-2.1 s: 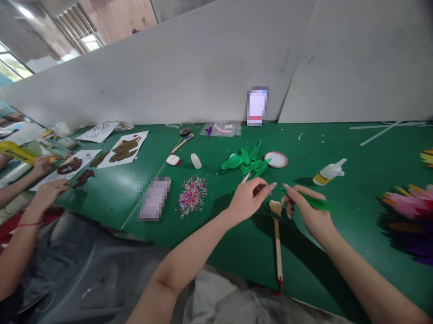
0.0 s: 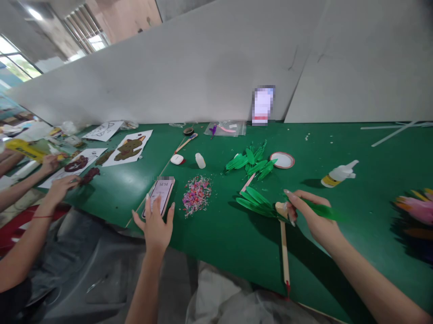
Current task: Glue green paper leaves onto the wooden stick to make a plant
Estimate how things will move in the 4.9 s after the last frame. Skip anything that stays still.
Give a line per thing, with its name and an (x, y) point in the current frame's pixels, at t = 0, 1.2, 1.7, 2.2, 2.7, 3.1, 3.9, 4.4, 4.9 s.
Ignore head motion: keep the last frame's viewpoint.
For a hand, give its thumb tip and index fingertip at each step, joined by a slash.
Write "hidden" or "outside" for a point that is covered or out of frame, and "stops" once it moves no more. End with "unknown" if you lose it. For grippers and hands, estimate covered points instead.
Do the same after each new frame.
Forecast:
long green feather leaf: (319, 210) (318, 211) (317, 212) (313, 210) (310, 213) stops
left hand: (172, 207)/(162, 197) (172, 205)/(160, 196) (192, 208)/(181, 194) (276, 191)/(273, 198) (266, 192)/(269, 199) (265, 196)/(269, 197) (268, 197)/(269, 200) (265, 196)/(267, 200) (264, 196)/(267, 201)
right hand: (286, 193)/(291, 212) (284, 195)/(291, 215) (282, 197)/(289, 217) (283, 194)/(286, 209) (279, 198)/(283, 212) (280, 197)/(285, 213) (280, 198)/(286, 215) stops

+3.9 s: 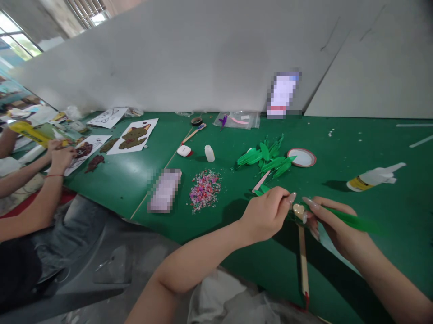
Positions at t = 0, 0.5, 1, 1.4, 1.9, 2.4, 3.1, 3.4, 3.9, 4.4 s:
left hand: (290, 199)/(289, 202) (286, 198)/(287, 202) (284, 198)/(287, 203) (286, 198)/(288, 202) (288, 200)/(287, 200) (179, 201)/(163, 189) (198, 201)/(190, 188) (222, 193)/(208, 175) (178, 200)/(165, 190) (175, 200)/(161, 190)

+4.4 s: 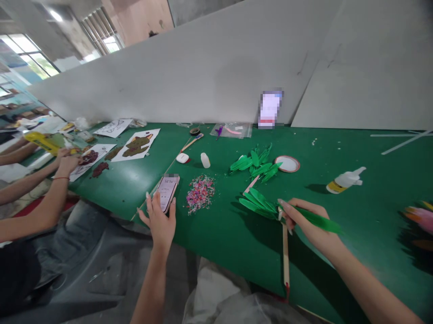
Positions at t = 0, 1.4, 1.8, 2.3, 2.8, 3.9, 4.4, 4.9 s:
long green feather leaf: (314, 219) (322, 217) (319, 221) (311, 222) (309, 221) (308, 213) (323, 208) (316, 212)
left hand: (173, 202)/(160, 193) (276, 191)/(269, 195) (278, 192)/(270, 198) (271, 191)/(269, 198) (244, 186)/(245, 182) unknown
right hand: (280, 204)/(285, 221) (288, 197)/(290, 214) (289, 204)/(290, 215) (285, 208)/(287, 214) (284, 207)/(284, 213) (289, 200)/(288, 214) (296, 189)/(292, 204) (293, 194)/(291, 209)

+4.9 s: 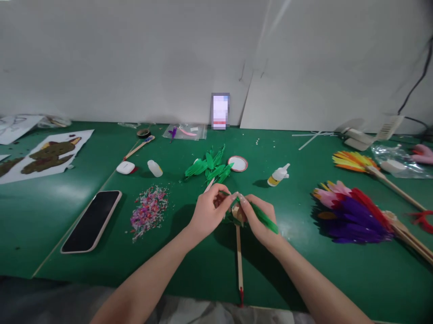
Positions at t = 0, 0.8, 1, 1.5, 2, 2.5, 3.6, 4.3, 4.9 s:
long green feather leaf: (259, 213) (256, 218) (258, 219) (259, 220) (259, 220) (261, 219) (247, 194) (253, 189) (256, 191)
left hand: (235, 195)/(230, 198) (227, 198)/(229, 201) (230, 200)/(230, 201) (230, 199)/(230, 202) (229, 200)/(230, 202) (230, 201)/(231, 203) (229, 194)/(226, 198) (207, 185)/(207, 181) (205, 183)/(203, 181)
right hand: (241, 198)/(241, 213) (238, 203)/(240, 219) (239, 203)/(240, 218) (239, 203)/(240, 217) (239, 203)/(241, 219) (239, 202)/(242, 220) (252, 185)/(250, 193) (261, 183)/(264, 188) (244, 193)/(239, 197)

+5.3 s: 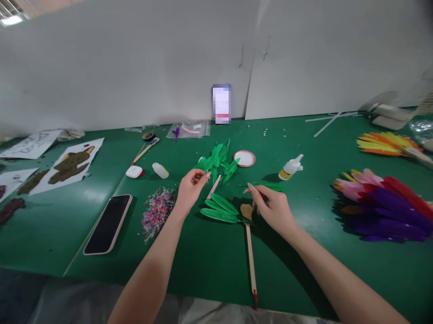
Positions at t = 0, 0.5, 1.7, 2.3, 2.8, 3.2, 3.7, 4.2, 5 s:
green feather leaf: (210, 165) (270, 196) (259, 212) (262, 208) (261, 209) (260, 209) (260, 210) (259, 209) (256, 209)
left hand: (211, 175)/(209, 178) (242, 203)/(243, 207) (236, 198)/(238, 200) (234, 197)/(236, 199) (235, 201)/(236, 202) (234, 201)/(236, 202) (234, 199)/(236, 202) (232, 196)/(236, 192) (230, 194)/(231, 197)
right hand: (251, 191)/(246, 196) (254, 190)/(259, 210) (248, 212)/(245, 212) (250, 197)/(254, 220) (248, 201)/(253, 221) (248, 201)/(254, 224) (248, 201)/(254, 223) (248, 200)/(254, 223) (245, 203)/(251, 220)

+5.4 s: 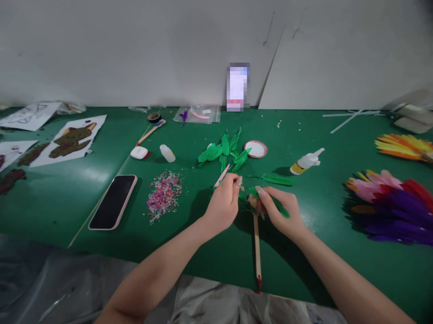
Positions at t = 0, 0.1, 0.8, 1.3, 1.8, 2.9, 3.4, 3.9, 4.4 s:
green feather leaf: (269, 200) (270, 200) (272, 198) (271, 198) (273, 195) (273, 194) (275, 194) (275, 192) (273, 197)
left hand: (240, 182)/(241, 187) (239, 182)/(240, 188) (248, 184)/(244, 187) (239, 180)/(242, 187) (246, 184)/(242, 187) (245, 183)/(243, 187) (248, 185)/(243, 187) (241, 181)/(242, 190) (247, 184)/(244, 189)
right hand: (258, 192)/(261, 211) (258, 192)/(262, 211) (260, 189)/(265, 210) (260, 189)/(265, 211) (260, 186)/(264, 209) stops

